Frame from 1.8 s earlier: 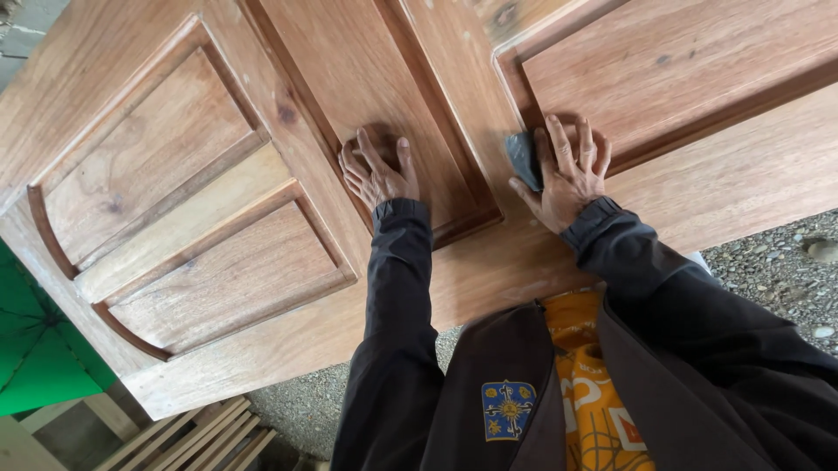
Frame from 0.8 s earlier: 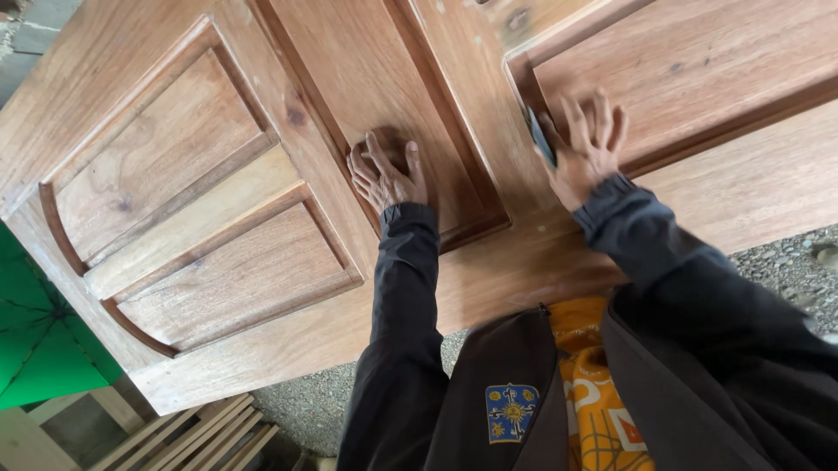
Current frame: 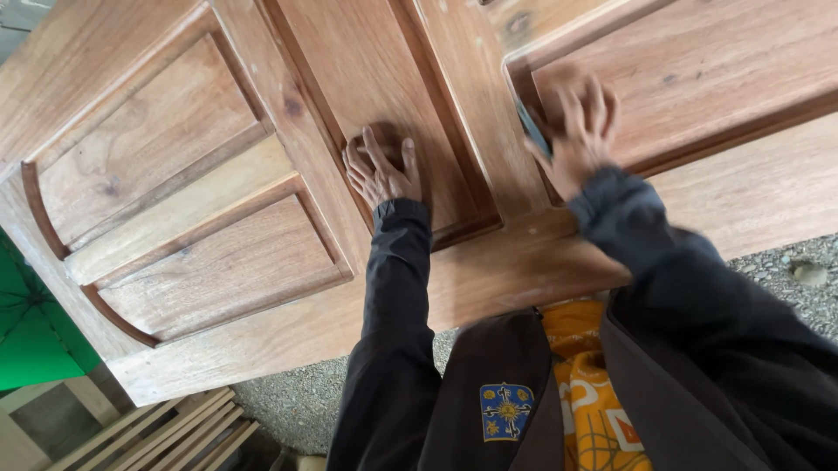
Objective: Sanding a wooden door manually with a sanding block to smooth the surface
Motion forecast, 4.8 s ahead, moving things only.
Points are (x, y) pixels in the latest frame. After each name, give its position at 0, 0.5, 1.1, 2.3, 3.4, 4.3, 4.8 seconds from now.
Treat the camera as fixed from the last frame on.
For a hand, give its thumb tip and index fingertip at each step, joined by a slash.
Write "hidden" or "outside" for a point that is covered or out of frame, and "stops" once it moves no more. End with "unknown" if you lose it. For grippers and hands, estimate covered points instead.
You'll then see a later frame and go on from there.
folded dark gray sandpaper: (533, 128) (519, 90) (525, 109) (527, 140) (554, 71) (553, 69) (546, 65)
left hand: (408, 141)/(365, 129) (407, 141)/(365, 130) (408, 143)/(365, 131) (408, 141)/(364, 127) (526, 168)/(477, 180) stops
right hand: (523, 139)/(524, 109) (514, 102)/(518, 84) (525, 112)/(507, 93) (539, 155)/(531, 117) (588, 37)/(534, 67) (563, 50)/(531, 69) (555, 55)/(533, 67)

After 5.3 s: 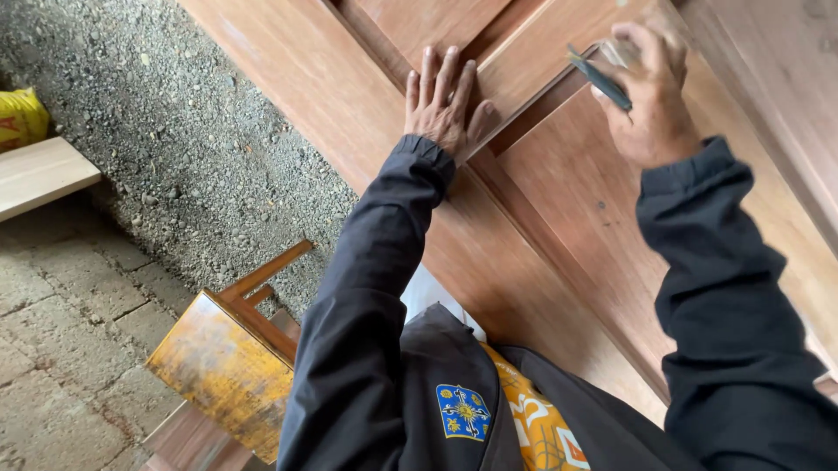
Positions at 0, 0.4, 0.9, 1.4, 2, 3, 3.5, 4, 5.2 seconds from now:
folded dark gray sandpaper: (600, 80) (488, 140) (495, 127) (504, 121) (543, 95) (547, 88) (518, 113) (506, 128) (554, 118)
left hand: (490, 105)/(472, 62) (393, 89)/(372, 53) outside outside outside outside outside outside outside
right hand: (596, 85)/(587, 68) (478, 162)/(509, 129) (488, 145)/(509, 131) (480, 148)/(525, 118) (542, 110)/(560, 79) (537, 118)/(569, 77) (501, 146)/(537, 106) (485, 149)/(524, 114) (537, 107)/(572, 133)

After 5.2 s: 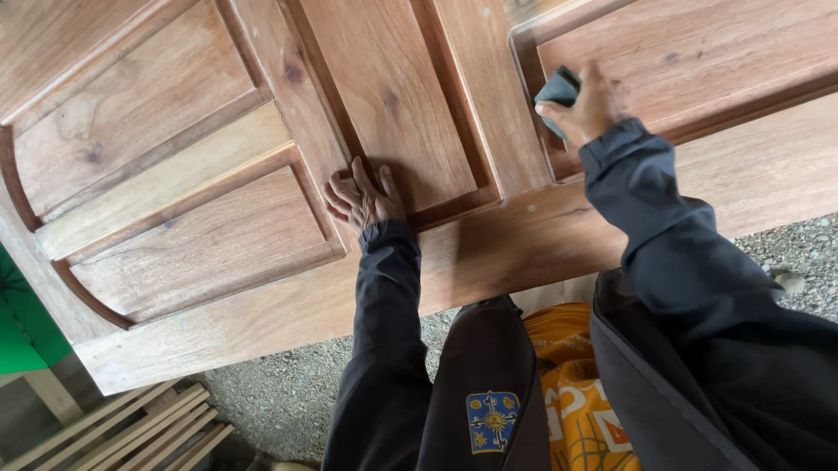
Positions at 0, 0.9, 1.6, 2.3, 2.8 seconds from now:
folded dark gray sandpaper: (557, 94) (555, 113) (560, 120) (556, 124) (567, 147)
left hand: (382, 169)/(355, 161) (384, 168)/(356, 160) (384, 167)/(356, 158) (499, 236)/(464, 245) (498, 231)/(464, 241)
right hand: (539, 108)/(580, 79) (549, 117)/(561, 117) (560, 130)/(571, 124) (558, 140)/(570, 118) (571, 160)/(581, 139)

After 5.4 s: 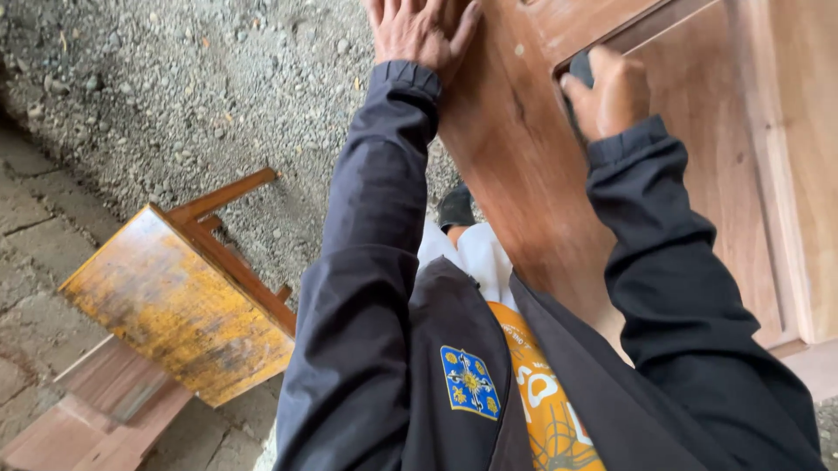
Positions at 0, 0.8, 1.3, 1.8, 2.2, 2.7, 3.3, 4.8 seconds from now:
folded dark gray sandpaper: (580, 71) (630, 50) (573, 78) (605, 55) (616, 53) (584, 71) (588, 110) (583, 107)
right hand: (566, 84)/(593, 86) (625, 49)/(639, 46) (595, 59)/(594, 67) (612, 51)/(621, 59) (627, 41)/(634, 51) (597, 58)/(613, 64) (584, 109)/(607, 116) (579, 108)/(595, 124)

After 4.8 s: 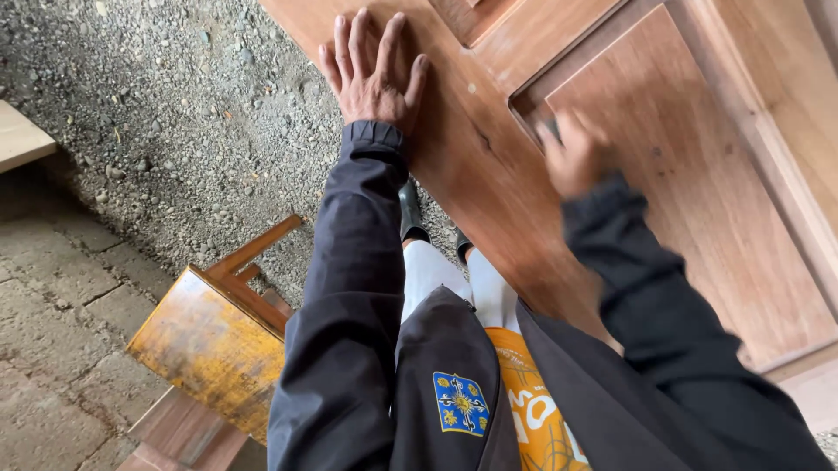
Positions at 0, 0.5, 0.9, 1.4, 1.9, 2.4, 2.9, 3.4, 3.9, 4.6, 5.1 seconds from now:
folded dark gray sandpaper: (550, 130) (584, 165) (565, 161) (545, 174) (564, 170) (546, 134) (530, 112) (552, 146) (630, 252) (610, 230) (629, 229)
right hand: (546, 130)/(565, 143) (578, 160)/(591, 175) (580, 167)/(576, 151) (561, 183)/(554, 161) (573, 177)/(572, 159) (562, 151)/(553, 130) (547, 133)/(540, 109) (566, 162)/(562, 142) (640, 261)/(636, 240) (614, 233)/(615, 214) (615, 238)/(625, 224)

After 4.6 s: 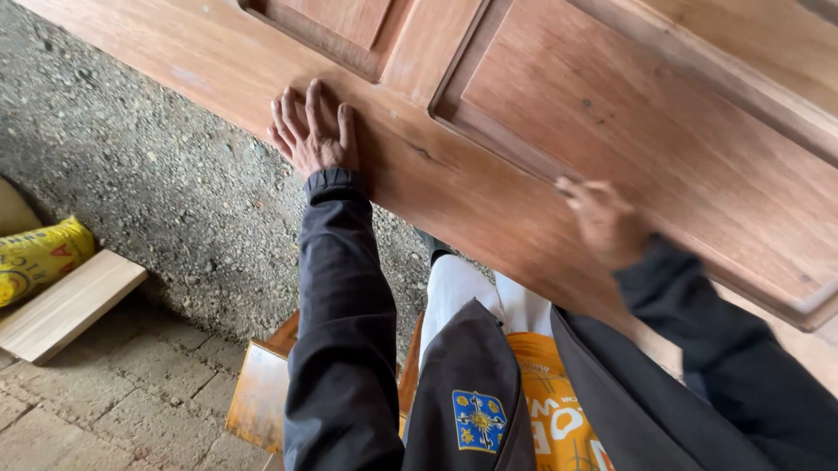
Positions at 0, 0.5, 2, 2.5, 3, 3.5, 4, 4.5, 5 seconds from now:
folded dark gray sandpaper: (566, 191) (592, 184) (459, 111) (572, 180) (521, 144) (616, 197) (444, 133) (441, 119) (489, 153)
right hand: (571, 193)/(563, 175) (579, 197)/(587, 181) (463, 124)/(472, 109) (567, 187)/(578, 177) (515, 156)/(527, 149) (619, 205)/(617, 200) (458, 144)/(451, 131) (454, 132)/(447, 124) (506, 157)/(496, 149)

